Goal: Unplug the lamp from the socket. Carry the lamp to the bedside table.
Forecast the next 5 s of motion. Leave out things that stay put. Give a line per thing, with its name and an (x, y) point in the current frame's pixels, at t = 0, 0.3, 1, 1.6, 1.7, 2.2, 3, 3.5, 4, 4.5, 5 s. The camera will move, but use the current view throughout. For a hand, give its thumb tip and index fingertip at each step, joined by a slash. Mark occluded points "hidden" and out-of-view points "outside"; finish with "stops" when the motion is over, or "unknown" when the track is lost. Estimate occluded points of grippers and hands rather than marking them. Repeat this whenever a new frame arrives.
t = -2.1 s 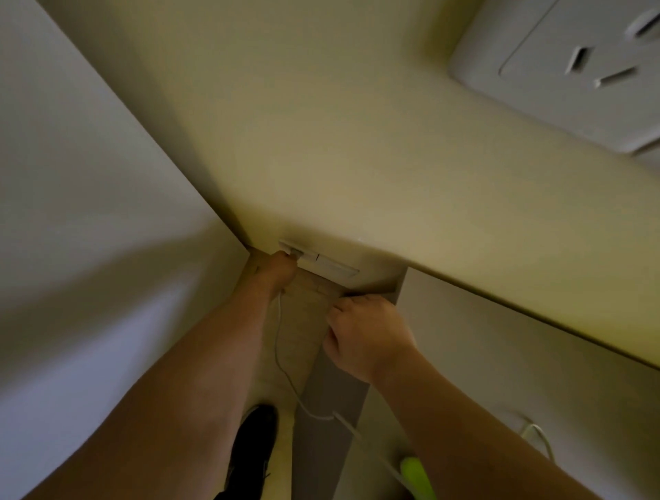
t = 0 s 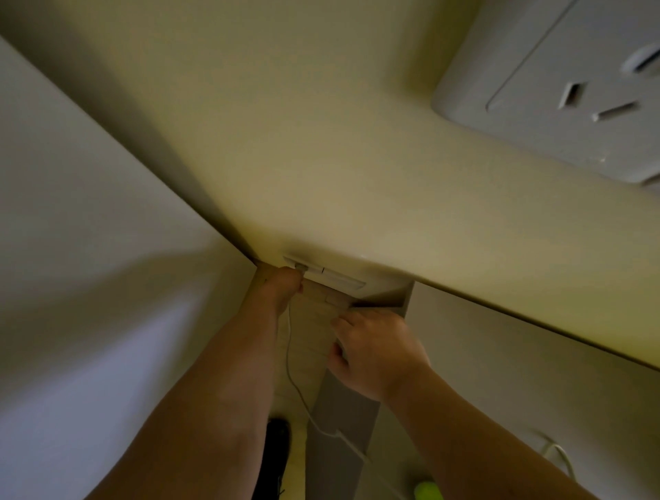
green octopus desk lamp: (427, 491) (427, 491) (427, 491) (427, 491) (408, 490) outside outside outside outside hidden hidden
white lamp plug with cord: hidden (270, 345) (340, 340) hidden hidden hidden hidden hidden hidden hidden hidden
right hand: (330, 339)/(340, 338) (330, 339)/(340, 341) (516, 494)/(510, 404) unknown

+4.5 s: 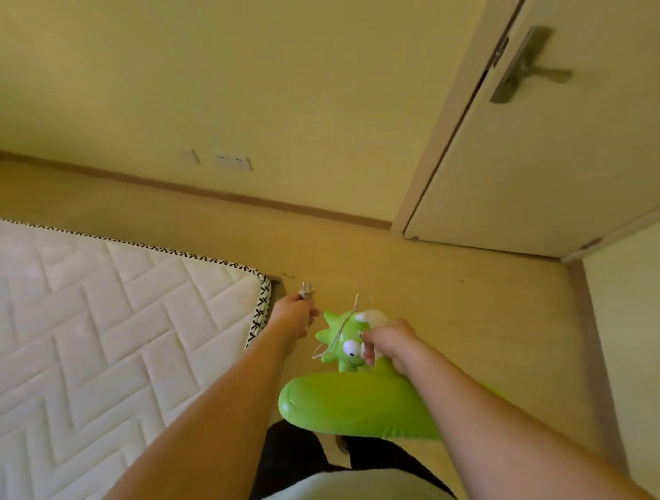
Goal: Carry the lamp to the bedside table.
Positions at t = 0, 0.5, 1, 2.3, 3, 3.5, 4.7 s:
green octopus desk lamp: (366, 371) (353, 231) (291, 162) (37, 122) outside outside outside
white lamp plug with cord: (306, 294) (285, 166) (214, 110) outside outside outside outside
left hand: (310, 299)/(314, 300) (288, 172)/(292, 174) (218, 116)/(223, 120) outside outside outside outside
right hand: (363, 348)/(363, 346) (346, 192)/(343, 190) (268, 121)/(268, 120) outside outside outside outside

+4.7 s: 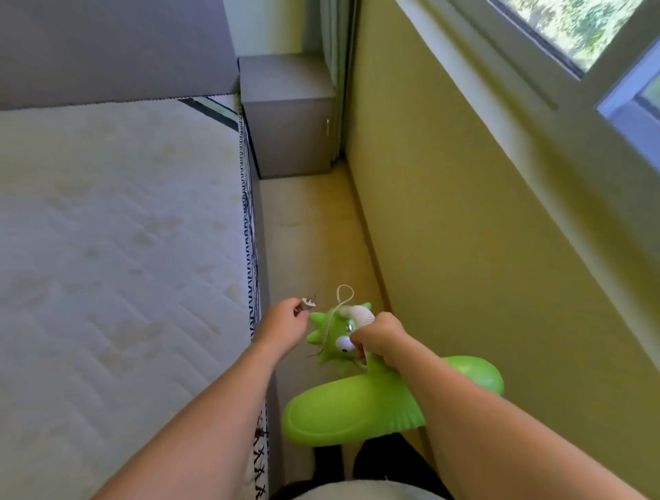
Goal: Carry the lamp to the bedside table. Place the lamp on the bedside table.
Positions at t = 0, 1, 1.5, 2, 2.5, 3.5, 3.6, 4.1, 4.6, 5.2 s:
green octopus desk lamp: (366, 371) (332, 166) (308, 96) (301, 42) (293, 45) stops
white lamp plug with cord: (307, 304) (287, 125) (272, 53) outside (271, 10) (312, 70) stops
left hand: (305, 310)/(307, 313) (287, 116)/(288, 121) (270, 41)/(270, 49) outside outside/(268, 2) (305, 45)/(305, 50) (299, 37)/(296, 43) outside/(278, 4) outside (305, 59)/(307, 53)
right hand: (357, 347)/(365, 338) (327, 129)/(331, 128) (302, 55)/(306, 60) (295, 6)/(297, 9) (286, 8)/(288, 12) (285, 15)/(285, 9) (284, 11)/(286, 19) outside outside (319, 53)/(322, 49)

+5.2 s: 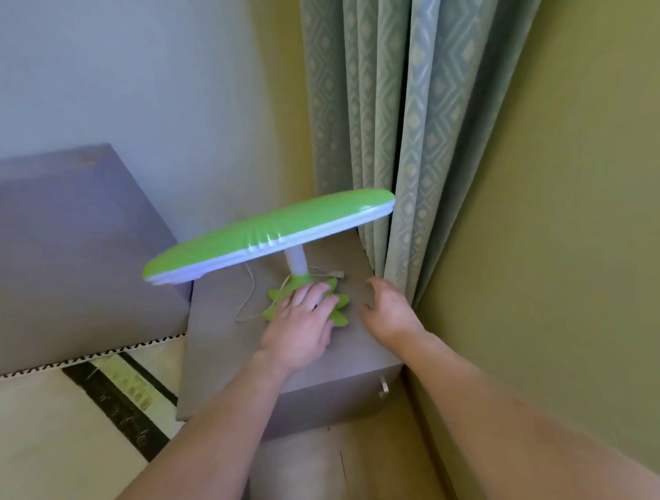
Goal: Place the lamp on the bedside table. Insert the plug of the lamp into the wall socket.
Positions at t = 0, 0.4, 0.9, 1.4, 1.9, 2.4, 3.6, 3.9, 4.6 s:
white lamp plug with cord: (336, 274) (336, 274) (335, 270) (350, 266) (433, 329) (478, 415) (434, 403) (427, 392) (440, 397)
left hand: (328, 329)/(332, 304) (333, 309)/(333, 293) (318, 314)/(322, 288) (318, 313)/(323, 286) (385, 302)/(389, 281) (431, 419)/(430, 418) (421, 408)/(425, 402) (422, 397)/(423, 399) (433, 400)/(430, 401)
right hand: (365, 307)/(369, 282) (348, 285)/(348, 263) (336, 280)/(331, 272) (344, 270)/(347, 268) (429, 327)/(423, 335) (466, 409)/(460, 421) (435, 402)/(430, 405) (437, 436)/(448, 420) (434, 452)/(437, 433)

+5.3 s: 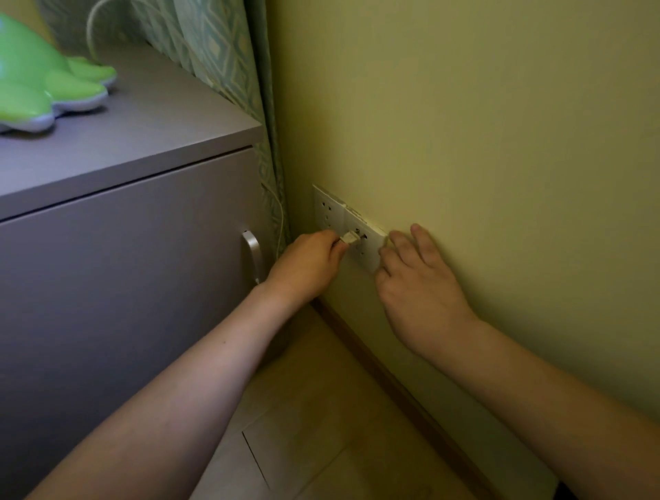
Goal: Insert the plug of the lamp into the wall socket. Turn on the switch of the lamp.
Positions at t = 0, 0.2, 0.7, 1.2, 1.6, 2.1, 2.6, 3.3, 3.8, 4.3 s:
left hand: (347, 240)/(337, 254) (351, 242)/(339, 256) (357, 236)/(346, 240) (359, 239)/(351, 247) (361, 237)/(353, 240) (361, 237)/(349, 241) (239, 121)/(236, 88) outside outside outside
right hand: (384, 297)/(378, 261) (398, 271)/(377, 212) (390, 275)/(368, 216) (390, 270)/(366, 215) (390, 268)/(366, 216) (392, 262)/(369, 206) (313, 155)/(299, 78) outside (17, 7)/outside (16, 15)/(7, 26)

